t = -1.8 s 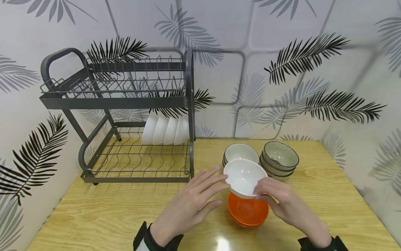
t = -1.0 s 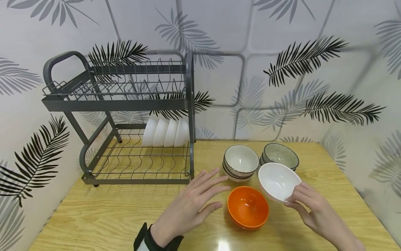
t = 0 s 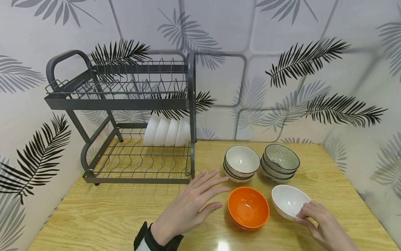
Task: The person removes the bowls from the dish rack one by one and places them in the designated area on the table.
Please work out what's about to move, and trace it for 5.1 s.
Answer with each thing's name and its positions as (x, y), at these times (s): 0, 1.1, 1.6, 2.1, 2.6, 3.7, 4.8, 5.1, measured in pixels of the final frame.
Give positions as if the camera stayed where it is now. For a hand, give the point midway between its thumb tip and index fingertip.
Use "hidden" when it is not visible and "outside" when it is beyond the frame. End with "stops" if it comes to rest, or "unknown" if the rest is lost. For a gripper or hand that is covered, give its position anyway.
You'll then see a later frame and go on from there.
left hand: (225, 191) (222, 191) (198, 174) (177, 156) (158, 140) (156, 133) (150, 136) (149, 134)
right hand: (291, 215) (285, 208) (280, 202) (277, 201) (275, 202) (271, 202) stops

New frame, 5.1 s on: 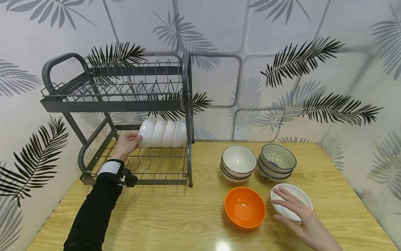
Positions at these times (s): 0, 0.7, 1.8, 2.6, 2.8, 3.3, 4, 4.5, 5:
white bowl: (147, 132) (140, 134) (145, 137) (187, 157) (198, 166) (212, 177) (226, 176) (255, 173) (276, 178)
left hand: (147, 135) (139, 135) (145, 144) (186, 167) (196, 176) (208, 189) (214, 188) (212, 184) (212, 184)
right hand: (268, 204) (271, 203) (262, 188) (236, 177) (233, 176) (224, 185) (231, 193) (253, 187) (273, 189)

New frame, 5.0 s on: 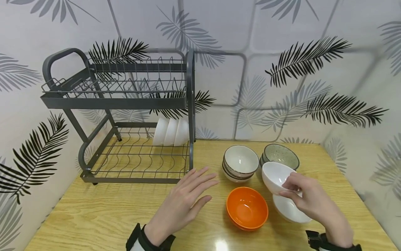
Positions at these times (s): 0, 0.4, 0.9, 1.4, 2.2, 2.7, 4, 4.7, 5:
white bowl: (280, 179) (296, 186) (293, 199) (289, 199) (288, 201) (293, 204) stops
left hand: (214, 184) (214, 183) (214, 184) (214, 185) (212, 185) (192, 167) (159, 136) (162, 133) (162, 133)
right hand: (277, 190) (289, 193) (285, 203) (279, 205) (274, 202) (270, 177) (255, 181) (251, 182) (251, 182)

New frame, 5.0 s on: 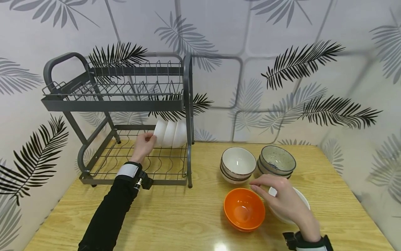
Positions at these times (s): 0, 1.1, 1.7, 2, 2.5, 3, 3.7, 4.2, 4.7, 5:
white bowl: (160, 133) (154, 131) (148, 130) (150, 133) (156, 140) (167, 146) (188, 153) (203, 162) (217, 176) (221, 183)
left hand: (160, 135) (153, 133) (148, 134) (149, 139) (154, 148) (164, 155) (183, 163) (197, 172) (211, 185) (214, 191)
right hand: (248, 183) (248, 183) (248, 183) (247, 182) (246, 180) (247, 177) (246, 172) (243, 175) (238, 176) (234, 180)

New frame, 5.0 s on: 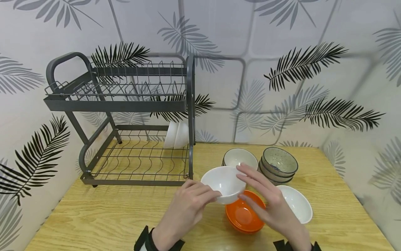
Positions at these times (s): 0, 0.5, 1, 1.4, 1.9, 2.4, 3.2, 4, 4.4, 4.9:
white bowl: (224, 184) (226, 187) (242, 187) (259, 183) (282, 189) (290, 200) (296, 202) stops
left hand: (216, 192) (216, 194) (222, 191) (220, 189) (218, 189) (219, 189) (219, 189) (216, 186) (205, 176) (184, 154)
right hand: (236, 182) (234, 198) (244, 201) (257, 195) (278, 203) (286, 214) (275, 204) (241, 176) (234, 176) (235, 176)

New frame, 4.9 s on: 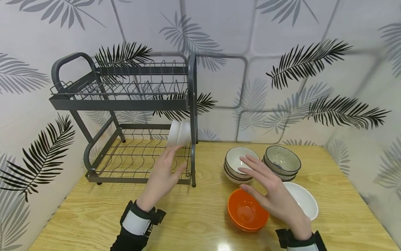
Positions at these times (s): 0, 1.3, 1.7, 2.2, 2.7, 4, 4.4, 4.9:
white bowl: (174, 133) (174, 133) (174, 133) (175, 134) (173, 134) (167, 133) (174, 137) (192, 149)
left hand: (186, 152) (176, 137) (176, 136) (175, 137) (172, 136) (167, 142) (172, 147) (186, 159)

